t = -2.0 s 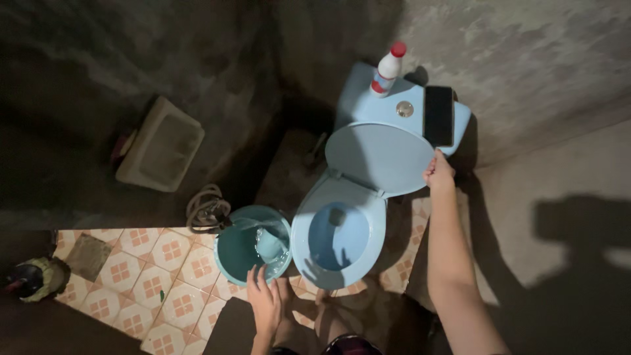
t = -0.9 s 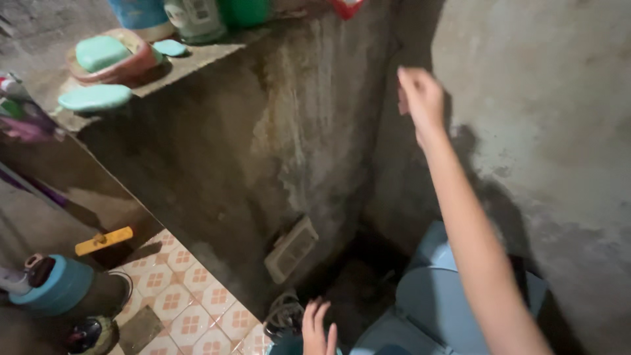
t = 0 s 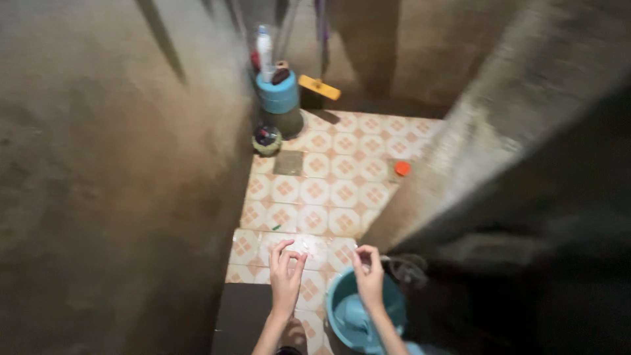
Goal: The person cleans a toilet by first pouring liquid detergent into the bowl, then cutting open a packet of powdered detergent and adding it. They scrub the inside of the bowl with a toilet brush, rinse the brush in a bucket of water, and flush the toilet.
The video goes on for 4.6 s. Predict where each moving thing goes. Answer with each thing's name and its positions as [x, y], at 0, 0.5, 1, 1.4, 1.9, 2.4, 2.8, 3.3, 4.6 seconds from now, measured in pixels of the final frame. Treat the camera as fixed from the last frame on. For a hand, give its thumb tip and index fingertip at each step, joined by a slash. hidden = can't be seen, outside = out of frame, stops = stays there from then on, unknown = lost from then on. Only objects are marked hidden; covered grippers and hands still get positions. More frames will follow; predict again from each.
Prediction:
white detergent bottle with blue nozzle: [264, 54] [264, 54] [264, 54] [264, 54] [257, 56] [255, 51] [272, 37] [323, 143] [372, 292]
left hand: [303, 257]/[298, 259] [228, 181]/[220, 176] [249, 116]/[238, 109] [256, 67]/[236, 63] [263, 61]/[243, 56] [259, 56]/[248, 51] [267, 48]/[271, 32] [310, 136]/[336, 138] [353, 289]/[377, 285]
right hand: [355, 257]/[357, 255] [298, 177]/[302, 174] [290, 127]/[295, 121] [288, 102]/[293, 96] [313, 125]/[319, 119] [321, 130]/[327, 127] [307, 108]/[318, 95] [313, 154]/[339, 146] [372, 354]/[366, 353]

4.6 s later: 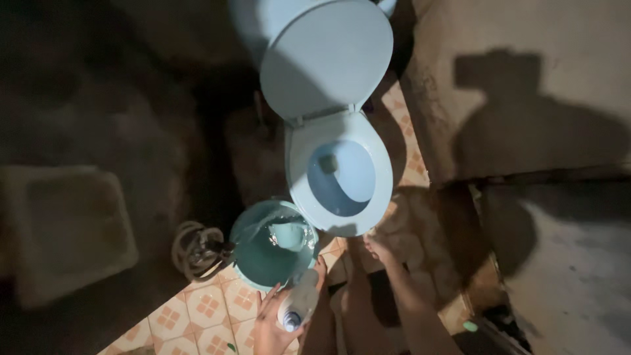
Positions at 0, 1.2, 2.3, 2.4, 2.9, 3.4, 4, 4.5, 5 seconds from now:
white detergent bottle with blue nozzle: [299, 304] [323, 276] [334, 261] [348, 253] [382, 230] [382, 225] [391, 201] [384, 216] [375, 229]
light blue toilet seat: [340, 176] [351, 125] [346, 75] stops
left hand: [303, 322]/[289, 293] [330, 299]/[311, 265] [350, 285]/[327, 249] [356, 277]/[338, 237] [363, 232]/[337, 201] [309, 319]/[293, 306] [322, 354]/[310, 339] [324, 349]/[314, 332] [325, 353]/[316, 331]
right hand: [363, 233]/[362, 237] [391, 142]/[387, 156] [372, 236]/[346, 208] [370, 277]/[346, 230] [374, 243]/[377, 216] [370, 228]/[378, 207] [369, 196]/[365, 188] [368, 220]/[370, 204] [354, 217]/[369, 215]

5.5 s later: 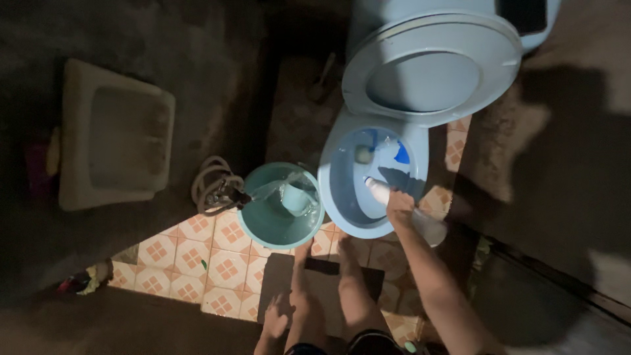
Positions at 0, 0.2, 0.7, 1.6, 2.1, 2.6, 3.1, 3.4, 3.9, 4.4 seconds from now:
white detergent bottle with blue nozzle: [404, 210] [408, 200] [384, 178] [356, 210] [366, 205] [356, 213] [379, 222] [393, 212] [397, 208] [387, 204]
left hand: [294, 306]/[285, 287] [288, 312]/[282, 288] [300, 321]/[288, 304] [315, 316]/[304, 300] [293, 308]/[286, 292] [292, 297]/[294, 277] [293, 295]/[294, 276] [292, 299]/[293, 279] [295, 299]/[295, 278] [297, 304]/[295, 278]
right hand: [389, 191]/[390, 187] [385, 189]/[383, 180] [366, 194]/[364, 186] [336, 202]/[344, 196] [373, 182]/[367, 185] [374, 196]/[364, 196] [382, 199]/[385, 204] [384, 195]/[395, 202] [384, 198]/[389, 184] [379, 210]/[397, 192]

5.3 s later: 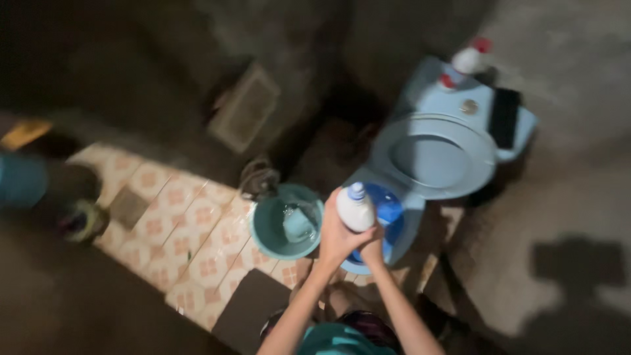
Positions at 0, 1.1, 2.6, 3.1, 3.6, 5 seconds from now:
white detergent bottle with blue nozzle: [356, 209] [210, 236] hidden hidden hidden [238, 239]
red Surf detergent packet: hidden hidden outside outside outside [76, 311]
left hand: [375, 230]/[340, 186] [221, 240]/[193, 230] unknown
right hand: [350, 220]/[359, 203] [292, 254]/[294, 241] outside outside outside [102, 289]/[82, 293]

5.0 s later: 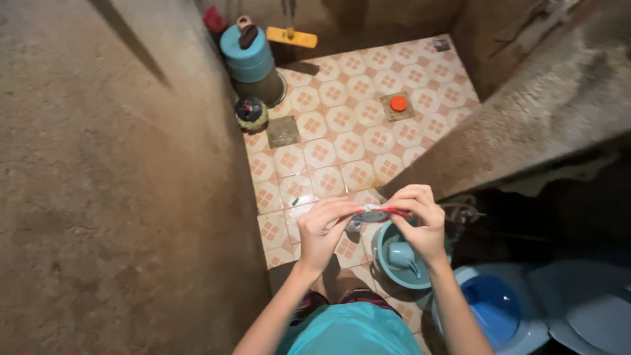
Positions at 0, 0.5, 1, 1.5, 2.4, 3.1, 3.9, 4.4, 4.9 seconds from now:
red Surf detergent packet: [370, 213] [316, 146] [312, 34] outside outside outside outside outside outside
left hand: [352, 214]/[354, 205] [302, 148]/[304, 141] [296, 37]/[296, 29] outside outside outside outside outside outside
right hand: [392, 211]/[390, 204] [339, 147]/[335, 137] [325, 38]/[321, 28] outside outside outside outside outside outside

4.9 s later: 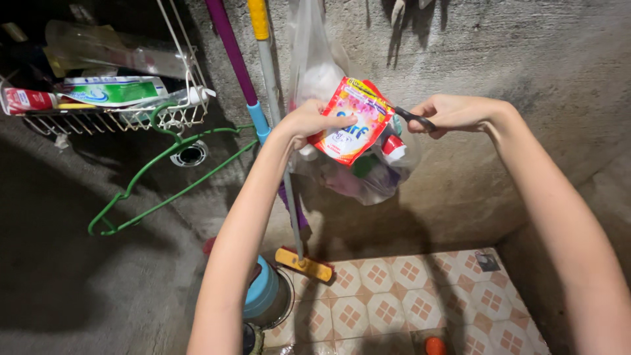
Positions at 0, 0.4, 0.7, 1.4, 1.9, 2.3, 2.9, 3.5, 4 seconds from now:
red Surf detergent packet: [352, 121] [355, 120] [356, 121] [334, 130] [298, 169] [262, 274] outside outside outside
black-handled scissors: [400, 111] [401, 110] [392, 105] [379, 85] [275, 70] hidden hidden hidden hidden
left hand: [353, 123]/[355, 122] [358, 119]/[360, 119] [360, 120]/[360, 121] [332, 130]/[334, 129] [296, 172]/[296, 168] [253, 275]/[253, 275] outside outside outside
right hand: [409, 129]/[411, 136] [405, 122]/[402, 130] [396, 120]/[407, 126] [390, 87]/[397, 109] [289, 80]/[294, 84] [196, 50]/[192, 35] [147, 186]/[126, 173] outside outside

